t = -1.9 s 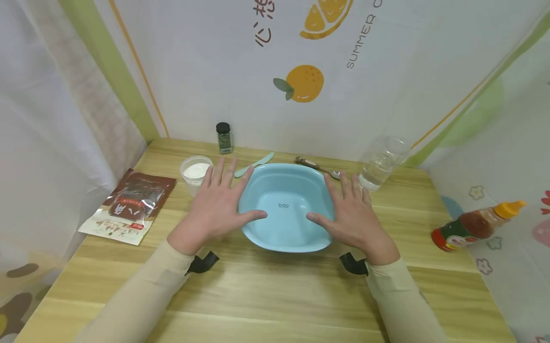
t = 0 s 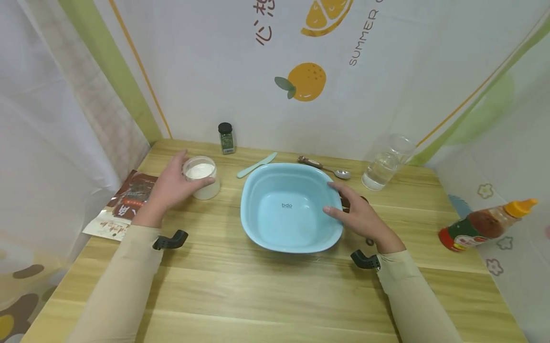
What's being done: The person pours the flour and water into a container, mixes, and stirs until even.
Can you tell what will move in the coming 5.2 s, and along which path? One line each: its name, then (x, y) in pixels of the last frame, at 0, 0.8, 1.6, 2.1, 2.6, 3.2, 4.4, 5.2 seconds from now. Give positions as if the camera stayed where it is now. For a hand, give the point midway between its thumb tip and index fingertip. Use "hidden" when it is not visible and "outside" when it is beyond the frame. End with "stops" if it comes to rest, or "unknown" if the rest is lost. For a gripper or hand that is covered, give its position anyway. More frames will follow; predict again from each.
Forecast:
clear plastic jar of flour: (203, 177) (202, 176) (202, 174) (211, 166) (228, 161) (243, 163) (266, 168) (272, 173)
left hand: (197, 162) (201, 174) (202, 170) (215, 165) (232, 162) (244, 164) (263, 167) (271, 172)

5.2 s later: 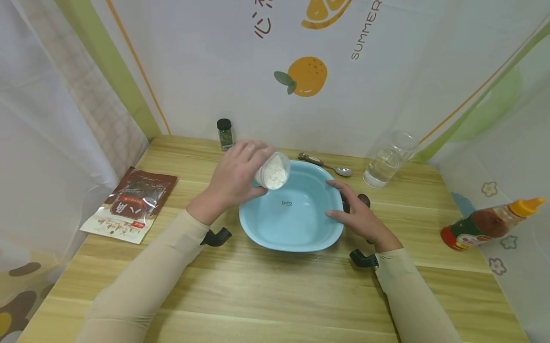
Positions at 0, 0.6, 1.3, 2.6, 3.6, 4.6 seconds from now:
clear plastic jar of flour: (271, 171) (276, 173) (277, 173) (259, 161) (216, 157) (209, 168)
left hand: (271, 169) (274, 171) (277, 173) (258, 160) (220, 155) (211, 164)

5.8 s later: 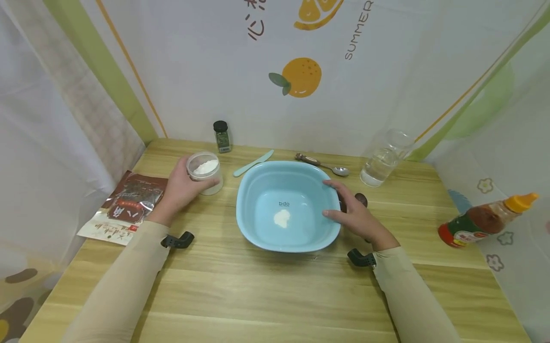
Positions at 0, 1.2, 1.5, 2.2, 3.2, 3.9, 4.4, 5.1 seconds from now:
clear drinking glass: (385, 159) (385, 159) (385, 159) (385, 159) (385, 159) (382, 162) (371, 164) (356, 172)
left hand: (205, 168) (235, 167) (249, 182) (250, 192) stops
right hand: (324, 197) (326, 194) (331, 189) (375, 176) (387, 154) (380, 156) (366, 164) (354, 173)

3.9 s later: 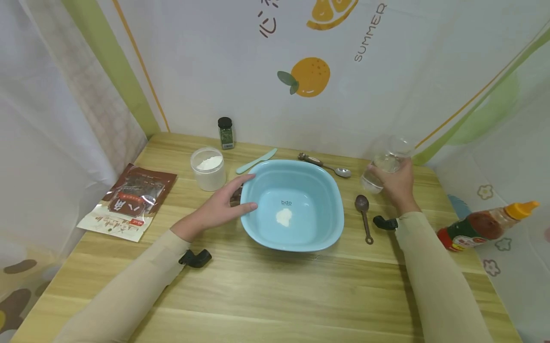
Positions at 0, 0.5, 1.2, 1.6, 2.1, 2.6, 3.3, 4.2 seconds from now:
clear drinking glass: (386, 165) (375, 167) (361, 173) (355, 177) (349, 180) (347, 183) stops
right hand: (384, 158) (370, 166) (358, 174) (357, 180) stops

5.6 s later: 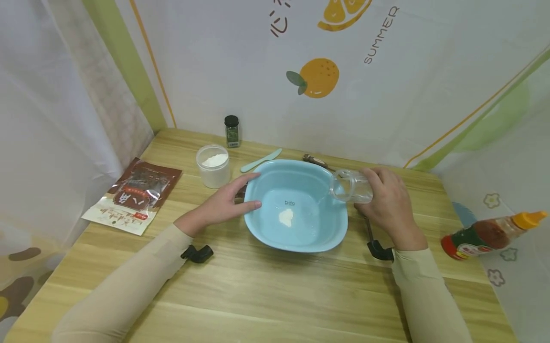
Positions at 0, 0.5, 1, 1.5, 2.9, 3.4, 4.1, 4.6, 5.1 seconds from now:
clear drinking glass: (352, 187) (351, 187) (352, 186) (355, 184) (398, 162) stops
right hand: (362, 186) (362, 185) (363, 186) (360, 187) (395, 153) (396, 153) (397, 158) (394, 181) (380, 202)

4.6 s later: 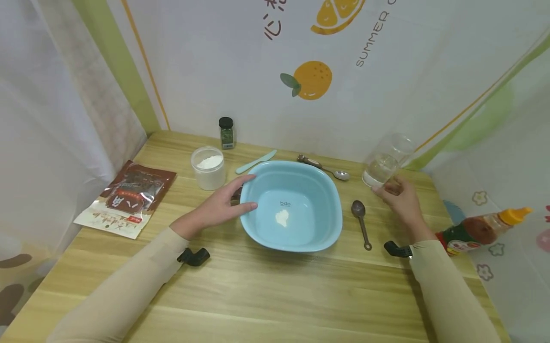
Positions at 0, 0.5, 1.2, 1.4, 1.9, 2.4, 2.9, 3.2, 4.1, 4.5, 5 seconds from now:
dark brown spoon: (362, 223) (362, 223) (362, 223) (362, 223) (359, 221) (365, 215) (383, 192) (355, 183) (314, 195) (316, 199) (314, 208)
right hand: (386, 180) (373, 201) (364, 228) (362, 232) (365, 235) (374, 221) (392, 190) (366, 177) (319, 193) (322, 201) (315, 211)

